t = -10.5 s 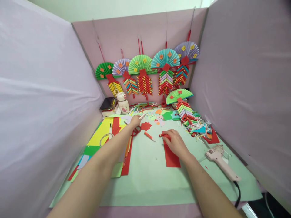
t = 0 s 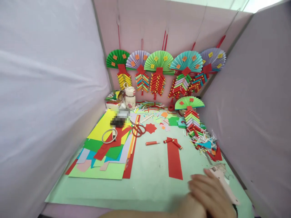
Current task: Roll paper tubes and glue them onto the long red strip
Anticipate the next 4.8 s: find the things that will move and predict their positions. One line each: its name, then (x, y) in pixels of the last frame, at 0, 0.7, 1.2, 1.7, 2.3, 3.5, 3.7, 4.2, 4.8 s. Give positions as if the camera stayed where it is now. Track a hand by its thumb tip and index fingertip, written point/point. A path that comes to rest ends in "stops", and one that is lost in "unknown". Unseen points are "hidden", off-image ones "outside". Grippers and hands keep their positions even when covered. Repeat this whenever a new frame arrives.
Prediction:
red paper tube: (151, 143) (151, 143) (151, 143) (151, 143) (151, 143) hidden hidden hidden (141, 139)
green paper square: (174, 121) (174, 121) (172, 119) (171, 109) (177, 109) (160, 149) (155, 150) stops
green paper square: hidden hidden hidden hidden hidden (157, 157) (157, 156) (155, 152) (154, 148)
left hand: (216, 192)/(217, 174) (186, 189)/(180, 166) (185, 188)/(177, 167) (185, 189)/(179, 167) (185, 188)/(179, 167) (157, 145)/(157, 145) (156, 149)/(153, 145) (154, 151)/(151, 139) (146, 142)/(144, 135)
right hand: (206, 204)/(196, 184) (178, 122)/(176, 118) (174, 122)/(171, 117) (173, 109)/(174, 110) (180, 108)/(180, 106) (165, 146)/(165, 143) (165, 148)/(164, 145) (170, 156)/(169, 152) (159, 146)/(159, 146)

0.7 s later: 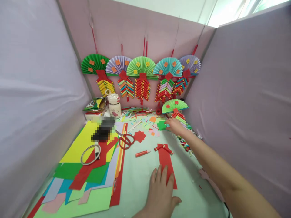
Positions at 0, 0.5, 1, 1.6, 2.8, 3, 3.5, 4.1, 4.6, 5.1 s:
red paper tube: (141, 154) (141, 154) (141, 154) (141, 154) hidden hidden hidden (130, 152) hidden hidden
green paper square: (162, 125) (161, 124) (159, 114) (164, 114) (152, 163) (146, 165) (146, 165) (147, 163) (149, 173) (148, 173)
green paper square: hidden hidden hidden hidden (149, 174) (149, 172) (147, 169) (144, 165) stops
left hand: (182, 202)/(174, 175) (181, 200)/(171, 176) (182, 201)/(173, 177) (181, 201)/(173, 177) (148, 158)/(148, 157) (147, 163)/(144, 157) (146, 165)/(141, 151) (135, 156)/(133, 148) (135, 163)/(142, 156) (135, 161)/(142, 155)
right hand: (167, 127)/(165, 123) (163, 127)/(160, 122) (161, 114)/(161, 115) (167, 113)/(167, 110) (156, 157)/(156, 153) (157, 159)/(155, 155) (162, 167)/(161, 162) (150, 157)/(150, 157) (151, 163)/(151, 163) (154, 165)/(150, 163)

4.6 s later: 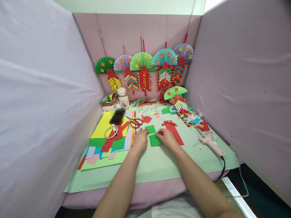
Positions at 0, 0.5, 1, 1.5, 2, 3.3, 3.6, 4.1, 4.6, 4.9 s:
thin white tape roll: (111, 131) (111, 131) (111, 131) (111, 131) (111, 131) (134, 121) (146, 124) (149, 125) (154, 129) (154, 129)
left hand: (144, 136)/(149, 132) (144, 134)/(149, 130) (146, 135)/(151, 133) (149, 128)/(161, 131) (156, 134)/(153, 127) (132, 123)/(132, 123) (142, 126)/(140, 126) (145, 128)/(143, 128) (150, 133)/(148, 132) (150, 133)/(149, 131)
right hand: (157, 134)/(157, 134) (159, 134)/(156, 134) (159, 138)/(154, 139) (149, 131)/(146, 124) (167, 119)/(167, 122) (157, 134)/(154, 132) (156, 142)/(153, 138) (157, 143)/(154, 140) (161, 128)/(159, 125) (162, 127)/(160, 126)

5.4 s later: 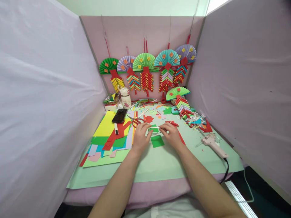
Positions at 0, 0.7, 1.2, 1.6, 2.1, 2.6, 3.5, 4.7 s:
thin white tape roll: (155, 130) (150, 131) (150, 131) (150, 131) (149, 131) (149, 131) (148, 147) (149, 148)
left hand: (152, 131)/(152, 127) (156, 136)/(156, 129) (156, 136)/(156, 129) (156, 136)/(156, 129) (155, 136)/(154, 128) (153, 132)/(154, 130) (153, 135)/(151, 137) (158, 137)/(152, 141)
right hand: (161, 128)/(158, 128) (158, 130)/(157, 129) (158, 129)/(158, 129) (158, 129)/(157, 130) (158, 129)/(158, 130) (160, 128)/(160, 130) (163, 136)/(161, 139) (163, 134)/(163, 137)

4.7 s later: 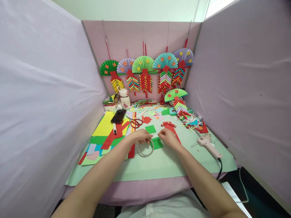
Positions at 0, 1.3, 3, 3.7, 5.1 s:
green paper square: (156, 144) (156, 144) (156, 144) (156, 144) (150, 144)
red-handled scissors: (135, 122) (135, 122) (135, 122) (135, 122) (141, 123)
left hand: (155, 137)/(149, 141) (151, 141)/(149, 144) (153, 141)/(149, 144) (146, 139)/(146, 140) (145, 140)/(146, 140)
right hand: (160, 134)/(160, 137) (160, 136)/(160, 139) (158, 142)/(156, 142) (157, 143)/(152, 140) (145, 128)/(146, 127)

